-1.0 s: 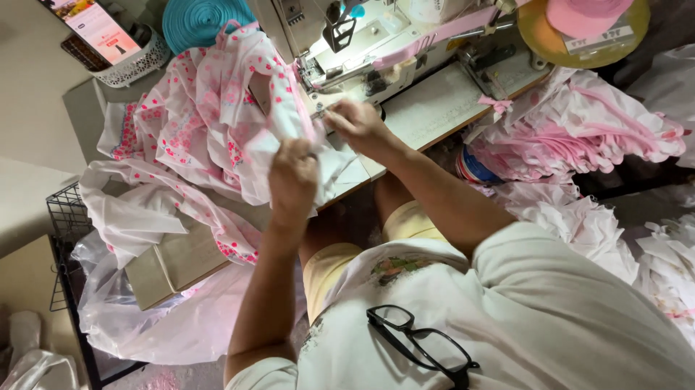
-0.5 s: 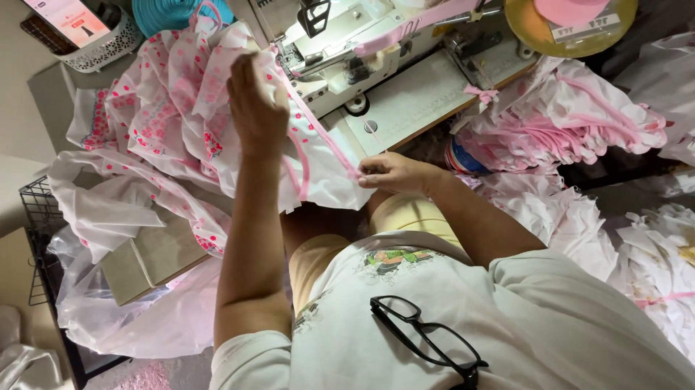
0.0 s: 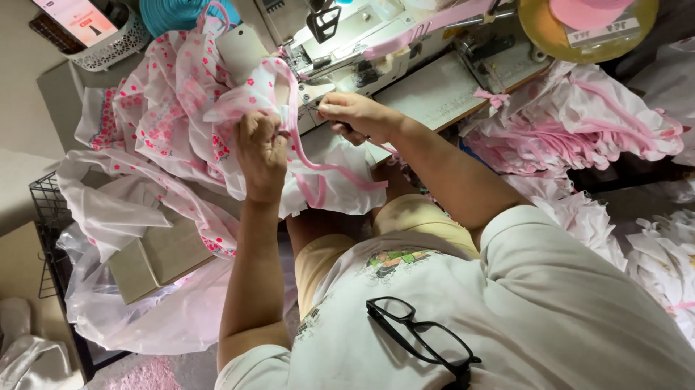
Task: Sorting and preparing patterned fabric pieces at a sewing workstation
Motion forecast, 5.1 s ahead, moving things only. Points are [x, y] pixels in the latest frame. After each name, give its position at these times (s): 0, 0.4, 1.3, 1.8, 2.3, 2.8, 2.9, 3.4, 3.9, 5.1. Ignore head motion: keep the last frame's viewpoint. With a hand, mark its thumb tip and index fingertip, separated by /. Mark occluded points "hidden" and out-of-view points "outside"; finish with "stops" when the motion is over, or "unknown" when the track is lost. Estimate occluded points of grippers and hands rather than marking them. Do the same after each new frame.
white floral fabric piece with pink trim: [299, 157] [303, 162] [264, 171] [245, 163] [282, 177] stops
black thread snips: [329, 118] [322, 126] [324, 133] [346, 185] [394, 150] [373, 151] [375, 154] [370, 157] stops
left hand: [280, 135]/[278, 130] [288, 153]/[288, 150] [174, 113]/[170, 104] [304, 178]/[308, 173] [349, 164]/[349, 162] [352, 162]/[351, 158] [349, 159]/[348, 156] [352, 160]/[349, 157] [349, 167]/[348, 163] [346, 172]/[346, 169]
right hand: [321, 108]/[324, 117] [305, 108]/[308, 125] [320, 142]/[324, 144] [336, 194]/[340, 192] [384, 154]/[381, 140] [369, 151]/[361, 144] [370, 155]/[362, 148] [366, 157]/[359, 152] [363, 157]/[357, 154] [359, 155]/[352, 153]

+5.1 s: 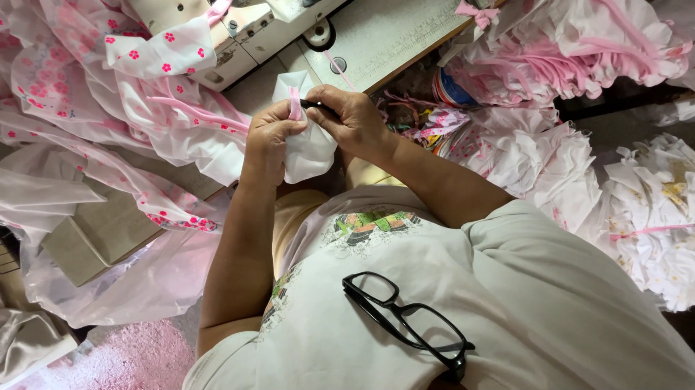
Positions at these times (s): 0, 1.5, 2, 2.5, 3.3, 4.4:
black thread snips: [317, 106] [311, 105] [322, 103] [323, 108] [342, 159] [352, 157]
left hand: [300, 124]/[300, 120] [304, 127]/[302, 121] [303, 133]/[302, 128] [303, 138]/[309, 131] [314, 158]/[310, 157] [275, 161]/[274, 163]
right hand: [307, 107]/[299, 105] [304, 112]/[312, 110] [314, 108]/[319, 99] [312, 115]/[320, 106] [324, 157]/[322, 146] [340, 145]/[338, 140]

